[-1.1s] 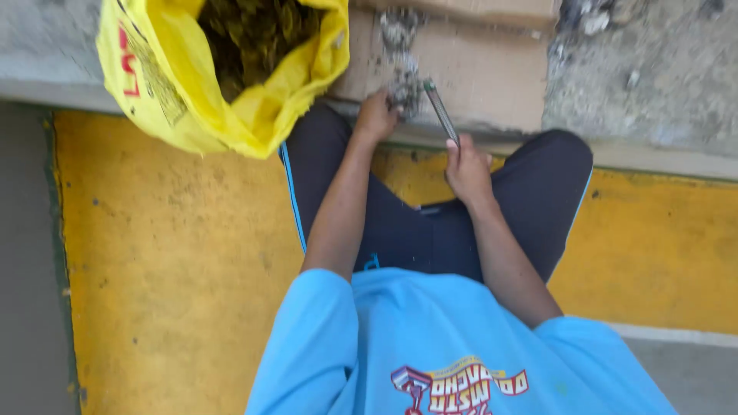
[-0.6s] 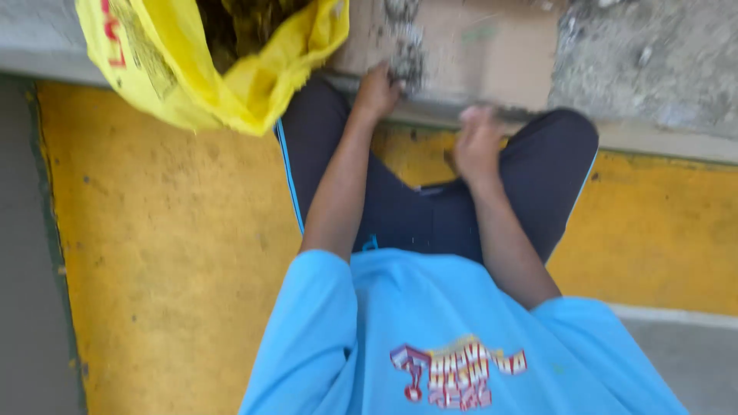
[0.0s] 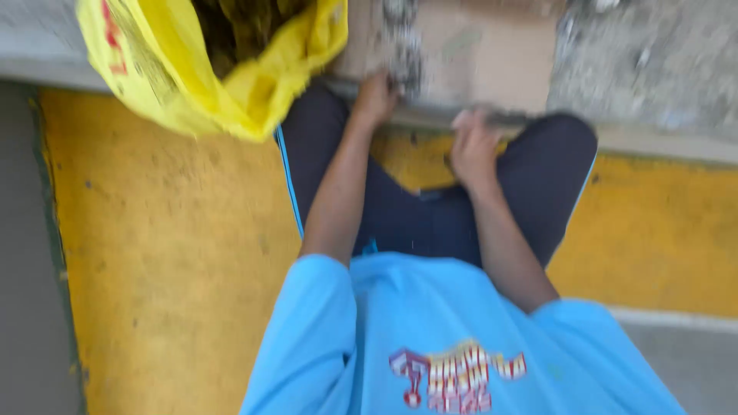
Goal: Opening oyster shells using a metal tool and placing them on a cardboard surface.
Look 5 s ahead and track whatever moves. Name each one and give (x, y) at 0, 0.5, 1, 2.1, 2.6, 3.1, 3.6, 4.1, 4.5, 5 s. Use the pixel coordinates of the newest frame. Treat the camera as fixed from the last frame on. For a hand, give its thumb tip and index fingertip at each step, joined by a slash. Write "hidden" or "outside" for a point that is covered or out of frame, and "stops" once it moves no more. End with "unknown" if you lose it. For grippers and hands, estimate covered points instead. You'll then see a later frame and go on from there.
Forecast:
metal rod tool with green-tied spike: (469, 81) (520, 63) (474, 79) (454, 112) (497, 76) (530, 72) (477, 86) (512, 92) (520, 79) (501, 80)
grey oyster shell: (405, 78) (410, 79) (410, 82) (413, 93) (412, 77) (414, 79) (412, 92) (418, 92) (433, 88) (434, 83)
left hand: (404, 88)/(397, 78) (406, 94)/(394, 85) (408, 93)/(400, 76) (411, 94)/(401, 84) (411, 102)/(402, 88) (409, 102)/(402, 84) (410, 98)/(402, 81) (413, 100)/(403, 87) (425, 107)/(413, 94) (428, 102)/(414, 90)
right hand: (478, 115)/(477, 121) (494, 100)/(490, 105) (479, 111)/(482, 108) (475, 128)/(478, 130) (483, 118)/(482, 122) (490, 116)/(487, 119) (480, 115)/(483, 117) (512, 118)/(497, 122) (517, 114)/(498, 121) (503, 112)/(485, 122)

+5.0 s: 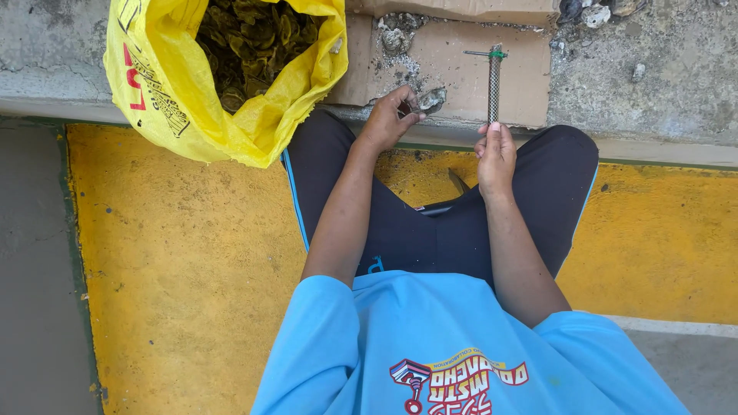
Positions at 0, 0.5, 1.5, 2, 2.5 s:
metal rod tool with green-tied spike: (494, 93) (490, 92) (459, 104) (455, 110) (450, 115)
grey oyster shell: (429, 100) (434, 87) (407, 103) stops
left hand: (424, 119)/(410, 108) (411, 99)/(417, 96) (411, 109)/(396, 106) stops
right hand: (498, 124)/(481, 134) (494, 123)/(478, 135) (470, 130)/(461, 139) (464, 136)/(465, 137) (464, 142)/(465, 142)

